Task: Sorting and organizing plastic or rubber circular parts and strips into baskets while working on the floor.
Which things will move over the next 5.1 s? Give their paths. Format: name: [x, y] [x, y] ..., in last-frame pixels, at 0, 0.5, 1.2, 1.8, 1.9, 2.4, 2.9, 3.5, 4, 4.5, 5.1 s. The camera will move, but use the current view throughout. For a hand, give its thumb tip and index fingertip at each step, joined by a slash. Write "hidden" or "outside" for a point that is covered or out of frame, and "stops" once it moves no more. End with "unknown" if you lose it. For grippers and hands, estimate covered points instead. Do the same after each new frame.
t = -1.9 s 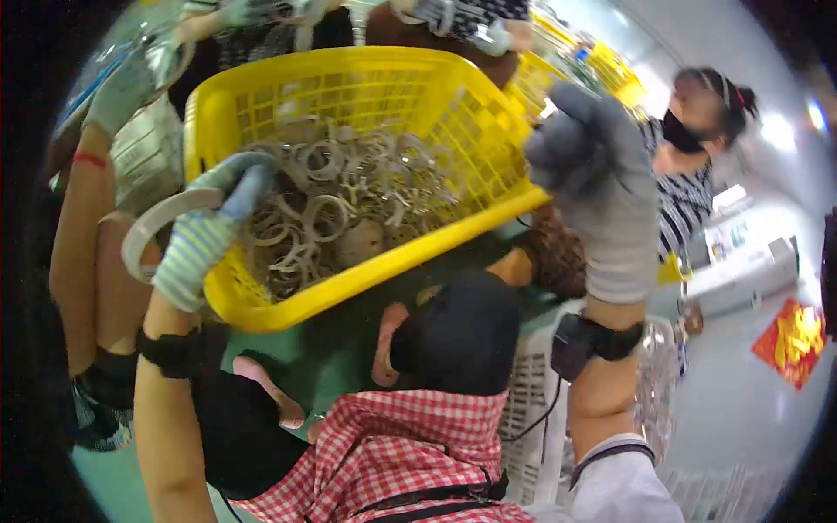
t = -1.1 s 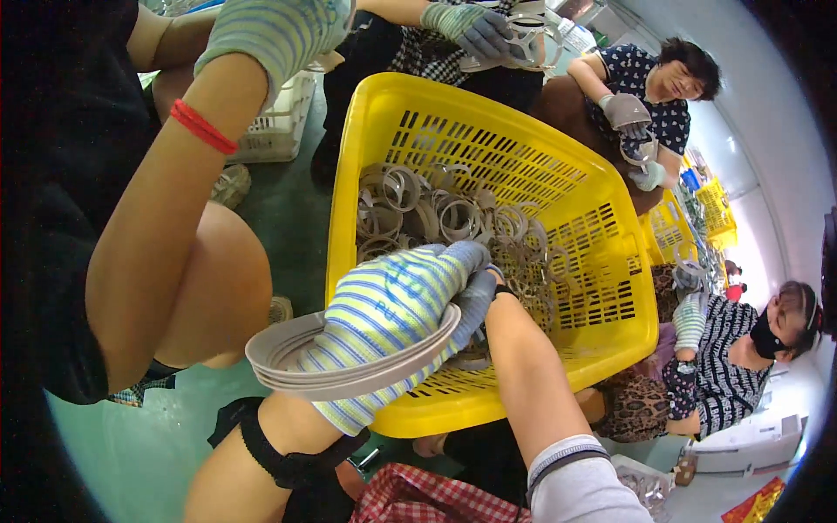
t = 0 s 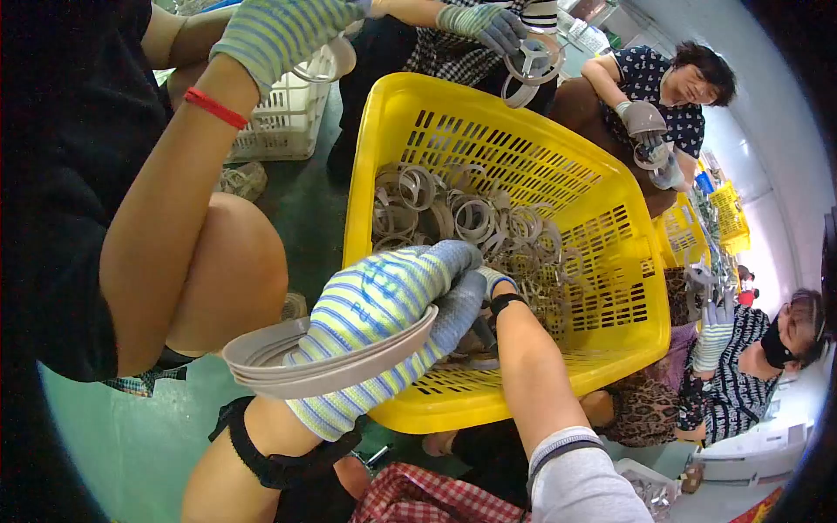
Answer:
stack of large grey plastic rings: [327, 363] [393, 302] [352, 266] [324, 261] [341, 232] [469, 251] [502, 300] [419, 223] [455, 237] [487, 259] [500, 317]
three-pronged metal wire hanger: hidden hidden hidden hidden hidden [564, 290] [580, 309] [601, 326] [563, 317] [592, 283] [623, 276]
grey plastic ring: hidden [518, 304] [510, 243] [491, 223] [508, 221] [550, 271] [583, 300] [495, 220] [518, 248] [560, 264] [601, 274]
grey plastic ring: hidden [522, 289] [497, 236] [476, 217] [493, 211] hidden hidden hidden hidden hidden [586, 273]
grey plastic ring: hidden hidden [485, 211] [456, 192] [473, 183] hidden hidden hidden hidden hidden [540, 267]
left hand: [485, 284]/[484, 261] [515, 273]/[505, 227] [513, 256]/[490, 219] [466, 229]/[455, 210] [484, 231]/[474, 210] [519, 245]/[530, 227] [531, 287]/[548, 256] [527, 260]/[522, 234] [548, 264]/[538, 260] [579, 290]/[580, 276] [612, 332]/[615, 290]
right hand: [477, 278]/[476, 280] [523, 234]/[515, 235] [504, 216]/[496, 213] [494, 269]/[493, 263] [506, 254]/[508, 250] [640, 277]/[615, 269] [673, 297]/[648, 283] [661, 298]/[639, 280] [666, 285]/[639, 270] [579, 302]/[565, 289] [619, 291]/[614, 277]

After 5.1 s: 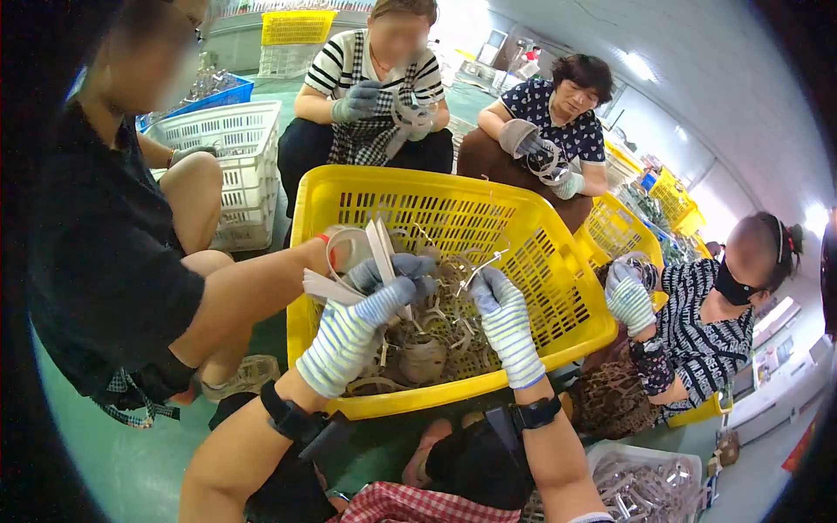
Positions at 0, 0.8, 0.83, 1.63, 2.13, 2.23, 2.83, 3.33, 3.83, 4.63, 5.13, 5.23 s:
stack of large grey plastic rings: [332, 289] [315, 282] [316, 282] [326, 284] [328, 317] [352, 322] [393, 348] [399, 381] [388, 349] [343, 300] [338, 317] [340, 319]
three-pronged metal wire hanger: [473, 272] [480, 281] [482, 282] [494, 292] [533, 286] [541, 302] [519, 345] [558, 360] [531, 312] [540, 295] stops
grey plastic ring: [387, 254] [365, 248] [367, 249] [375, 248] [376, 274] [423, 295] [459, 351] [484, 366] [472, 336] [468, 295] [476, 304] [474, 301]
grey plastic ring: [377, 255] [355, 251] [357, 251] [366, 251] [399, 292] [406, 301] [447, 350] [467, 365] [438, 337] [397, 279] stops
grey plastic ring: [345, 258] [328, 254] [330, 254] [340, 252] [343, 284] [353, 292] [415, 338] [414, 356] [404, 317] [357, 264] [375, 287] [383, 288]
left hand: [405, 283]/[413, 264] [392, 270]/[386, 240] [391, 269]/[387, 240] [397, 271]/[394, 241] [399, 289]/[410, 293] [423, 313]/[436, 331] [482, 390]/[474, 392] [502, 417]/[493, 399] [433, 353]/[452, 312] [375, 277]/[393, 265] [431, 328]/[434, 307] [430, 331]/[434, 303]
right hand: [471, 283]/[469, 276] [487, 287]/[476, 298] [485, 290]/[476, 302] [516, 290]/[488, 315] [547, 287]/[530, 307] [531, 307]/[522, 326] [492, 348]/[473, 341] [521, 363]/[500, 355] [510, 304]/[495, 306] [521, 285]/[514, 287] [526, 288]/[511, 290] [528, 286]/[512, 287]

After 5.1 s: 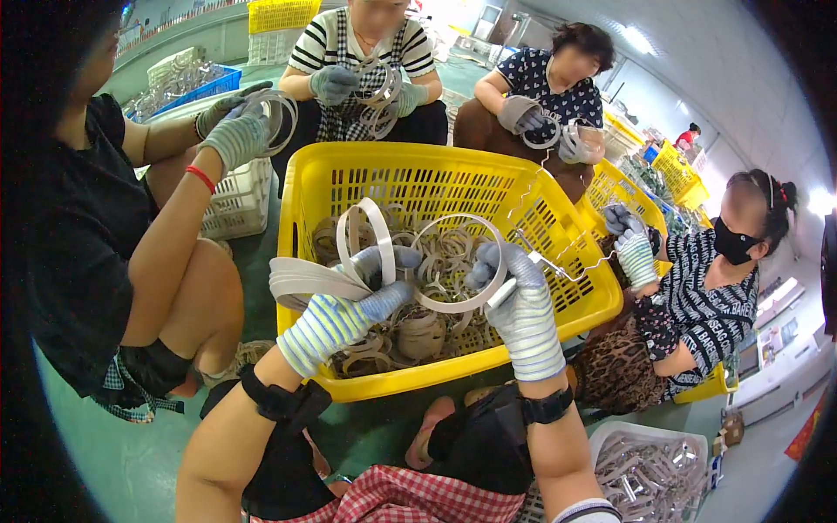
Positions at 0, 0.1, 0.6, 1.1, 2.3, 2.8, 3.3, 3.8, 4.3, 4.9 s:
stack of large grey plastic rings: [314, 281] [317, 284] [301, 272] [250, 234] [259, 266] [288, 306] [300, 306] [277, 298] [286, 315] [289, 304]
three-pronged metal wire hanger: [534, 258] [532, 256] [522, 258] [438, 296] [456, 267] [471, 249] [429, 271] [428, 262] [417, 265] [423, 262]
grey plastic ring: [458, 263] [456, 260] [393, 217] [356, 218] [389, 229] [453, 198] [409, 212] [417, 210] [406, 240] [411, 229]
grey plastic ring: [374, 242] [377, 245] [364, 227] [307, 206] [321, 207] [339, 233] [328, 238] [310, 224] [324, 229] [322, 228]
grey plastic ring: [351, 248] [360, 250] [327, 227] [280, 197] [299, 214] [299, 238] [300, 251] [282, 238] [293, 248] [294, 243]
left hand: [409, 288]/[414, 267] [409, 292]/[413, 264] [390, 283]/[390, 266] [312, 209]/[328, 218] [356, 283]/[343, 253] [389, 289]/[382, 230] [393, 285]/[365, 211] [376, 279]/[346, 203] [381, 293]/[371, 258] [388, 293]/[361, 212]
right hand: [511, 244]/[496, 248] [514, 243]/[498, 246] [490, 253]/[477, 261] [436, 311]/[436, 288] [466, 275]/[463, 268] [479, 251]/[466, 260] [454, 262]/[423, 295] [439, 264]/[421, 284] [417, 280]/[405, 288] [438, 276]/[404, 296]

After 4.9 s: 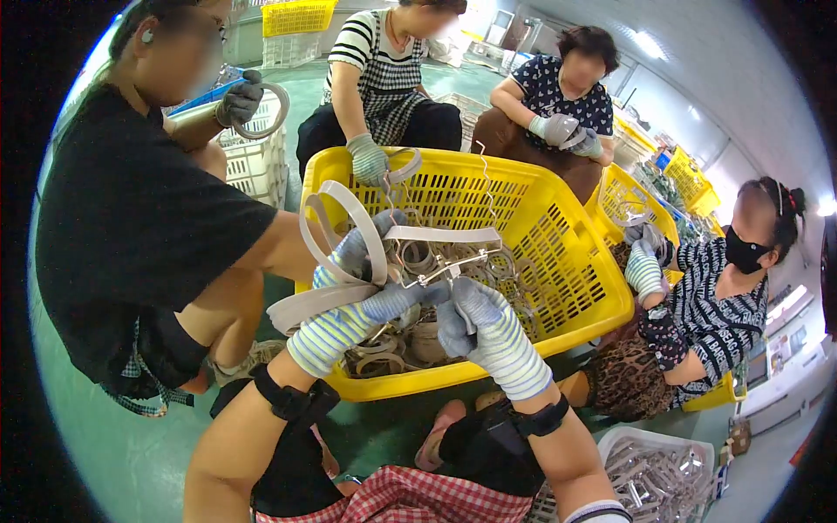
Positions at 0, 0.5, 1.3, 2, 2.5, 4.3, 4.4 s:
stack of large grey plastic rings: [320, 305] [320, 311] [313, 294] [353, 302] [330, 301] [298, 278] [302, 281]
three-pronged metal wire hanger: [452, 267] [446, 269] [456, 258] [483, 273] [519, 256] [472, 265] [471, 265]
grey plastic ring: [442, 235] [441, 252] [450, 236] [488, 266] [526, 249] [473, 260] [469, 262]
grey plastic ring: [356, 231] [355, 230] [357, 219] [405, 271] [449, 254] [440, 203] [433, 209]
grey plastic ring: [327, 246] [328, 249] [329, 233] [361, 297] [346, 249] [316, 231] [319, 233]
left hand: [419, 296]/[393, 217] [416, 297]/[403, 256] [409, 276]/[399, 228] [435, 328]/[432, 325] [416, 293]/[426, 263] [385, 251]/[385, 206] [388, 255]/[388, 209]
right hand: [468, 281]/[432, 299] [450, 282]/[438, 286] [476, 270]/[438, 290] [467, 278]/[463, 265] [501, 252]/[498, 250] [481, 275]/[469, 285] [479, 276]/[467, 286]

